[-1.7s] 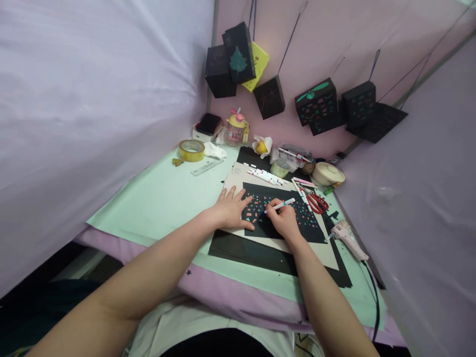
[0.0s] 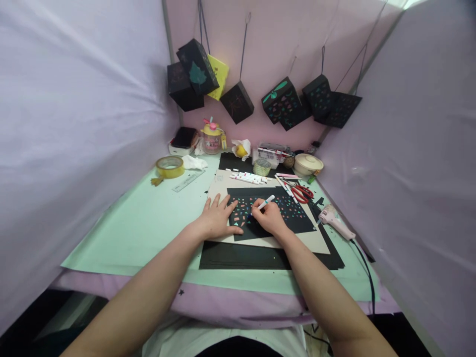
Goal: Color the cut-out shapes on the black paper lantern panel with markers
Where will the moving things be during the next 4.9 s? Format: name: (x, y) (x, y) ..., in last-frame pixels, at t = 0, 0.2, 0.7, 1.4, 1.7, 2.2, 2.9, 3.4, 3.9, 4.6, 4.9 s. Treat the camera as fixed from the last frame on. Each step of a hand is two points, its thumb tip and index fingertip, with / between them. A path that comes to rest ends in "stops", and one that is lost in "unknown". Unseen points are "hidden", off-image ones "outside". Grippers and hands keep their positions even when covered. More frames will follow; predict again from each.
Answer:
white marker with blue tip: (263, 204) (263, 204) (263, 204) (266, 203) (272, 201) (270, 181) (256, 190) stops
right hand: (254, 209)/(255, 214) (255, 208)/(255, 214) (256, 208)/(256, 214) (257, 205)/(256, 210) (262, 199)/(259, 203) (259, 180)/(255, 181) (252, 191)/(251, 196) stops

